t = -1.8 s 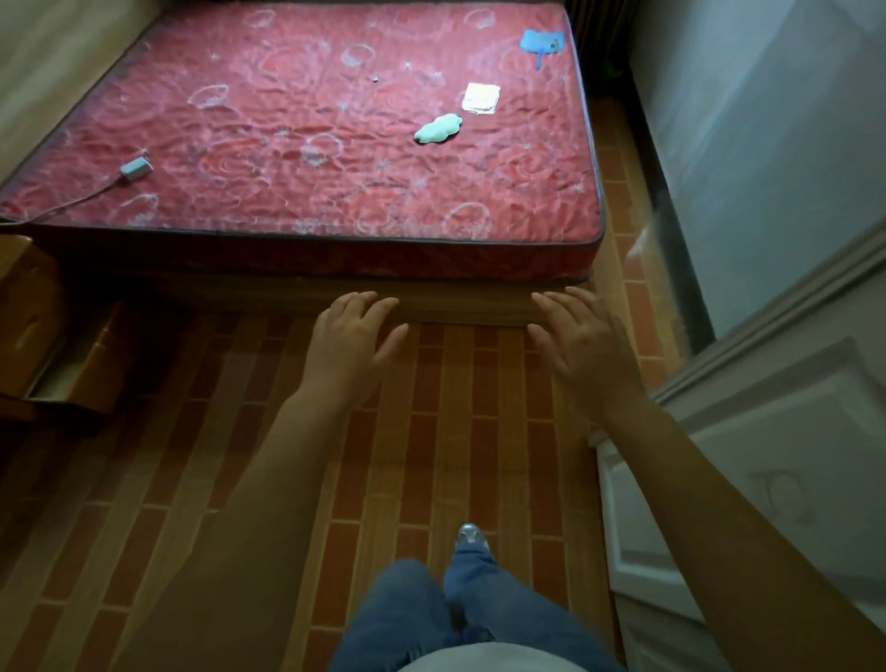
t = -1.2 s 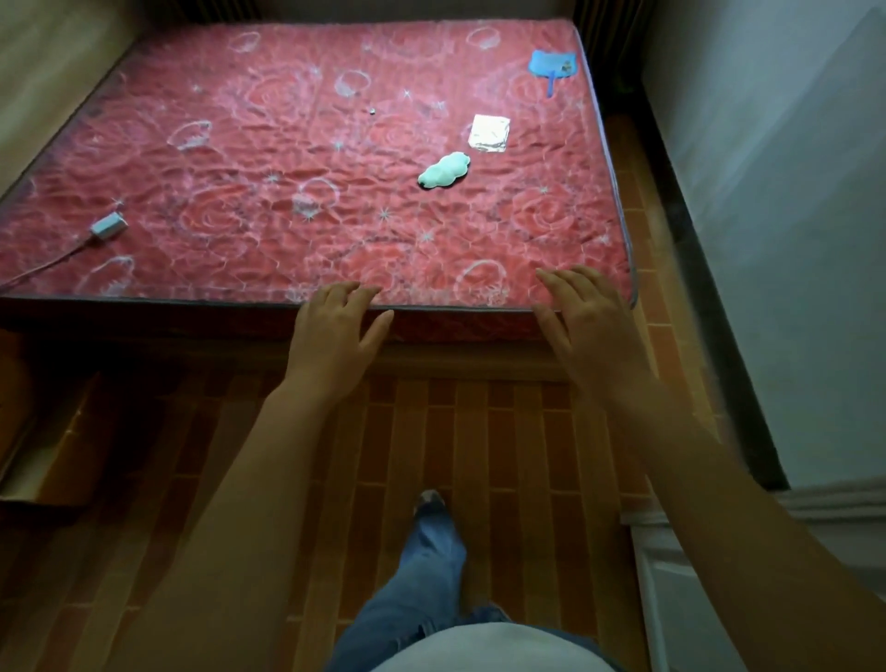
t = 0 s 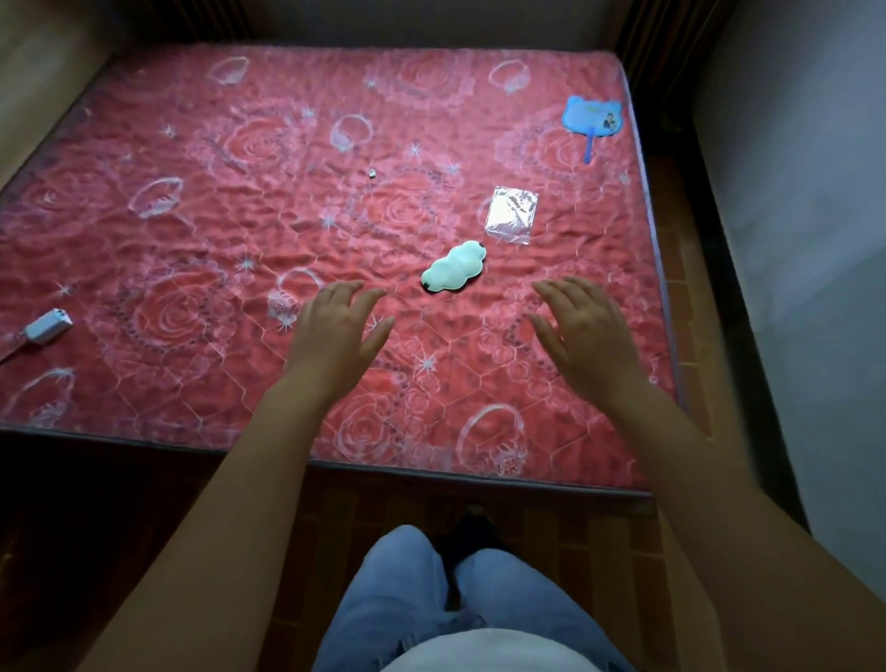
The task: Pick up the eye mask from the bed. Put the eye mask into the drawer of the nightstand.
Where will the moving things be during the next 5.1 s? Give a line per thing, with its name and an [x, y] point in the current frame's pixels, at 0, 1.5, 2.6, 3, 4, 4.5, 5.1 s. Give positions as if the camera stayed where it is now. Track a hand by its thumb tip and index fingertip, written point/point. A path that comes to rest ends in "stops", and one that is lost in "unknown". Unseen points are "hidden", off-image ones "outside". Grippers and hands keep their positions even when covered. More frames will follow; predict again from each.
mint green cloud-shaped eye mask: [454, 266] [454, 266] [451, 266] [459, 261] [493, 167] [472, 141] [461, 134]
left hand: [388, 319]/[377, 288] [406, 330]/[405, 309] [417, 336]/[405, 301] [417, 333]/[404, 298] [429, 197]/[429, 187] [419, 150]/[421, 152] [421, 126]/[424, 117]
right hand: [533, 316]/[538, 286] [479, 313]/[481, 300] [466, 267]/[475, 266] [473, 267]/[474, 267] [523, 186]/[526, 177] [516, 156]/[523, 135] [472, 145]/[515, 97]

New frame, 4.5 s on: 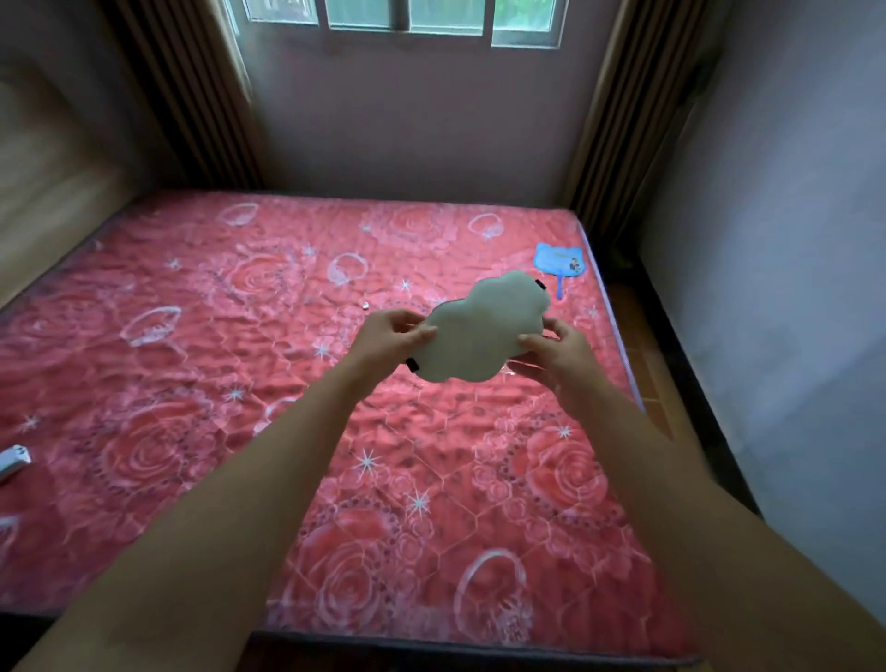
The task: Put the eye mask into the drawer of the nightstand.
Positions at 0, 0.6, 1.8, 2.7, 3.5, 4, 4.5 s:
mint green cloud-shaped eye mask: [479, 327] [471, 324] [509, 295] [504, 296] [444, 303] [380, 326] [193, 406]
left hand: [432, 332]/[432, 331] [436, 316]/[438, 307] [436, 329]/[439, 328] [395, 311]/[402, 306] [340, 355]/[342, 336] [273, 391]/[269, 388] [59, 504]/[40, 545]
right hand: [517, 338]/[522, 319] [483, 336]/[514, 290] [513, 294]/[510, 292] [504, 293]/[504, 290] [446, 302]/[446, 299] [383, 326]/[383, 324] [195, 407]/[196, 407]

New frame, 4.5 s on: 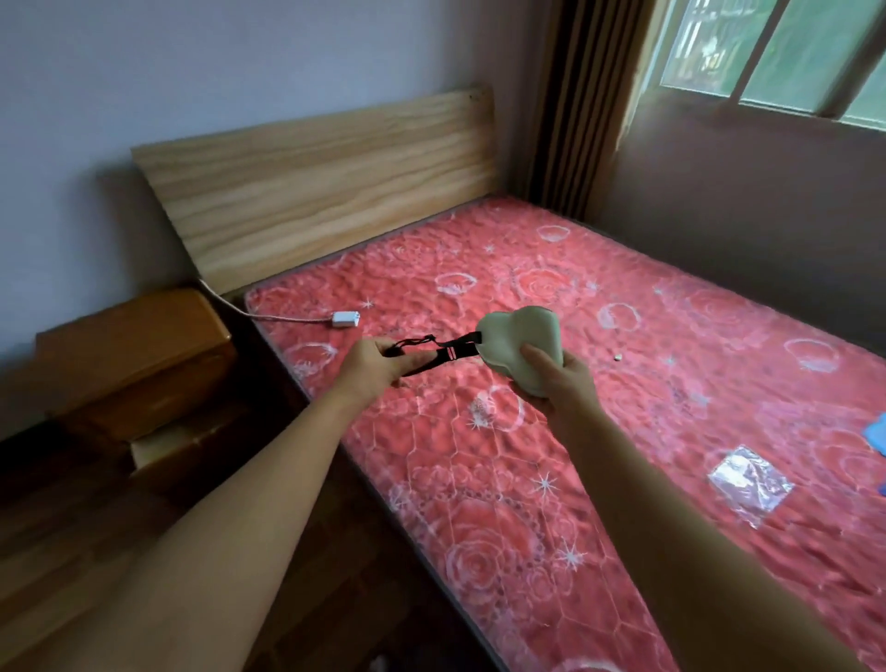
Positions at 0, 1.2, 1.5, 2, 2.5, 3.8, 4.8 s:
mint green cloud-shaped eye mask: [519, 346] [110, 352] [93, 347] [95, 329] [101, 276] [125, 304] [170, 387]
left hand: [433, 354]/[414, 369] outside outside outside outside [48, 334]/[57, 334] [101, 422]/[107, 418]
right hand: [524, 348]/[523, 348] [101, 347]/[114, 349] [79, 339]/[99, 341] [95, 322]/[105, 324] [103, 270]/[104, 275] [130, 301]/[137, 305] [176, 385]/[178, 388]

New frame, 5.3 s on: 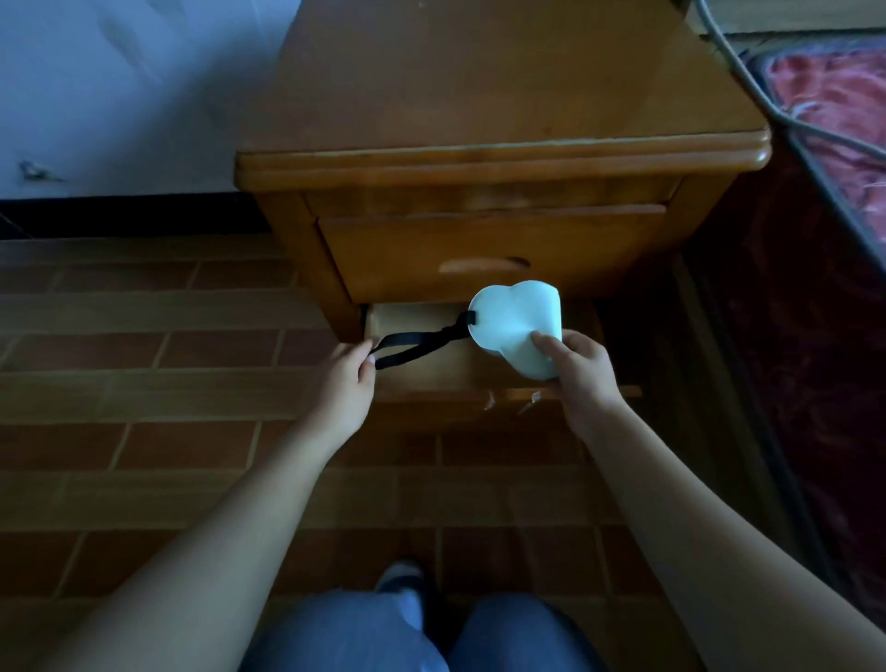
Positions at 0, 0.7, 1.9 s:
mint green cloud-shaped eye mask: [515, 326] [457, 339] [437, 352]
left hand: [369, 354]/[373, 333] [376, 386]/[365, 381] [374, 385]/[370, 379]
right hand: [532, 333]/[533, 336] [472, 337]/[488, 330] [464, 343]/[453, 324]

